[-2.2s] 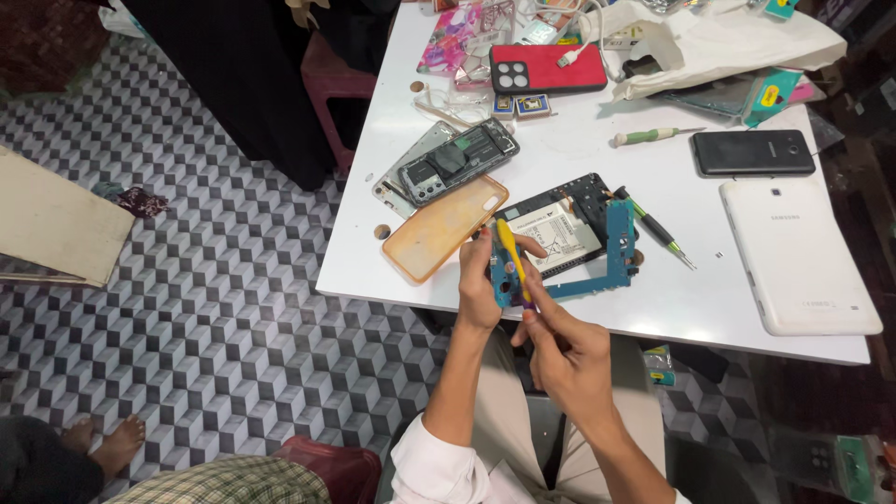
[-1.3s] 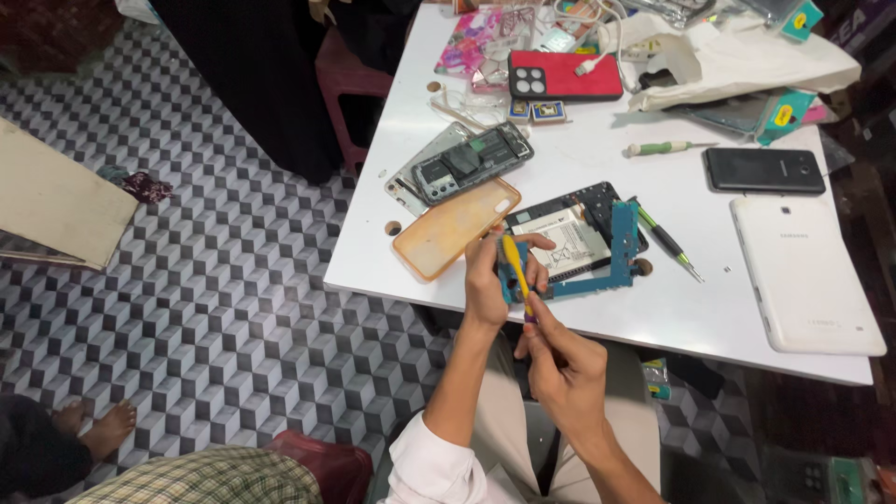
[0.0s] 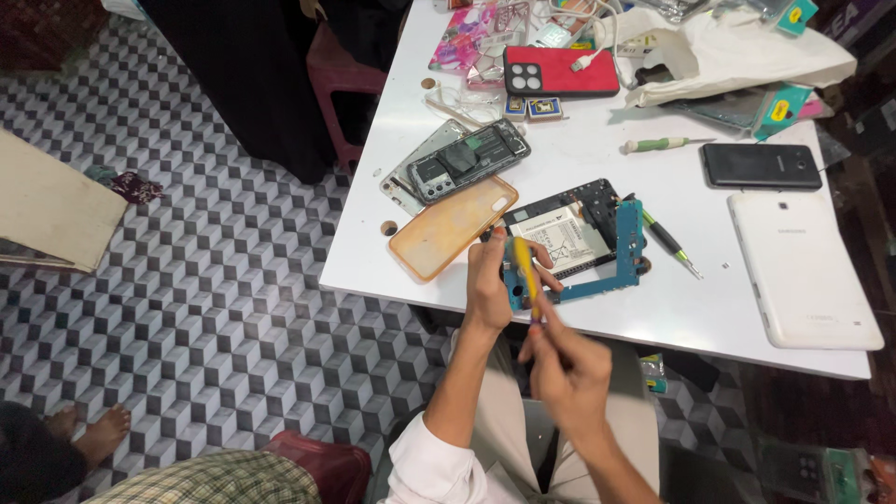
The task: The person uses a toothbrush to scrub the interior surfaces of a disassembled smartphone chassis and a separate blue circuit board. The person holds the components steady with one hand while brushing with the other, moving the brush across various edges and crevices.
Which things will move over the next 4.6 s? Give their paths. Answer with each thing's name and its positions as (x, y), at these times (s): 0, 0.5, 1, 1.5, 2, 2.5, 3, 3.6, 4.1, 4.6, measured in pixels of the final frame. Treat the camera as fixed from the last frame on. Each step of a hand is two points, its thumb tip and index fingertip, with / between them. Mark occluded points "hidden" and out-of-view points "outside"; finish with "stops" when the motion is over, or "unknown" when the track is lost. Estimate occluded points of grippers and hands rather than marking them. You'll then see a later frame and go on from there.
yellow and purple toothbrush: (533, 297) (529, 294) (517, 305) (538, 287) (547, 286) (534, 345) (565, 339) (593, 329) (550, 348) (541, 345)
left hand: (491, 233)/(538, 263) (494, 229)/(541, 265) (477, 228)/(526, 269) (463, 232)/(539, 263) (469, 229)/(539, 259) (486, 218)/(537, 258) (489, 220)/(527, 239) (493, 227)/(525, 247) stops
right hand: (538, 337)/(538, 303) (539, 334)/(537, 300) (527, 348)/(526, 315) (546, 327)/(549, 292) (552, 330)/(553, 293) (544, 377)/(549, 349) (565, 376)/(571, 344) (585, 365)/(595, 335) (562, 376)/(565, 346) (551, 376)/(554, 341)

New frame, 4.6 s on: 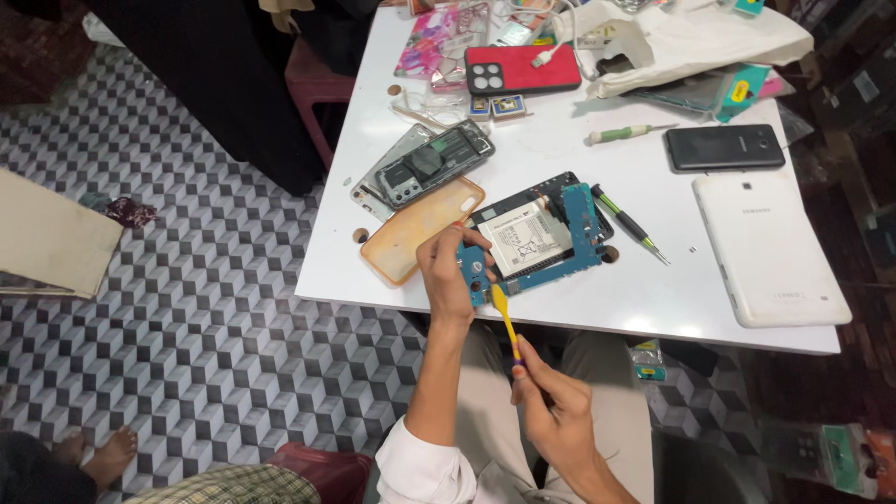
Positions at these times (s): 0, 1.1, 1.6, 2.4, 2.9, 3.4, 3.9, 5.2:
yellow and purple toothbrush: (512, 337) (573, 306) (595, 308) (620, 305) (586, 323) (617, 310) (716, 277) (659, 220)
blue circuit board: (540, 276) (537, 281) (540, 281) (541, 289) (541, 291) (538, 288) (556, 300) (539, 278)
left hand: (454, 226)/(481, 242) (453, 224)/(483, 243) (450, 218)/(481, 243) (442, 217)/(480, 254) (439, 217)/(479, 258) (434, 218)/(470, 262) (460, 217)/(498, 259) (538, 283)/(542, 255)
right hand: (524, 367)/(525, 332) (572, 347)/(579, 315) (593, 349)/(594, 318) (624, 343)/(621, 309) (605, 369)/(600, 319) (616, 353)/(619, 314) (658, 304)/(717, 265) (615, 251)/(634, 221)

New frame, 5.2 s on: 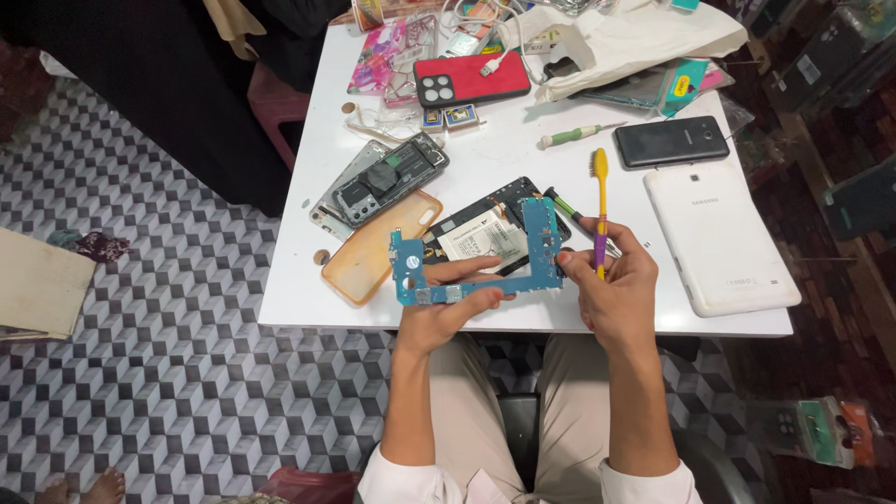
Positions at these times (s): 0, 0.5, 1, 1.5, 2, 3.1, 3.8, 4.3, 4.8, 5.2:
yellow and purple toothbrush: (602, 220) (542, 339) (563, 335) (558, 338) (564, 331) (516, 354) (518, 352) (542, 355) (527, 361) (520, 343)
blue circuit board: (493, 286) (489, 293) (489, 298) (491, 299) (487, 300) (471, 262) stops
left hand: (492, 291)/(495, 262) (498, 289)/(507, 281) (495, 294)/(503, 286) (497, 296)/(504, 287) (497, 297)/(504, 289) (490, 265)/(479, 235) (487, 262)/(482, 259) stops
right hand: (563, 254)/(580, 222) (566, 381)/(551, 331) (565, 383)/(559, 338) (574, 372)/(562, 334) (584, 363)/(571, 325) (538, 379)/(535, 356) (550, 375)/(539, 342) (561, 397)/(551, 364) (544, 390)/(537, 359) (538, 374)/(529, 346)

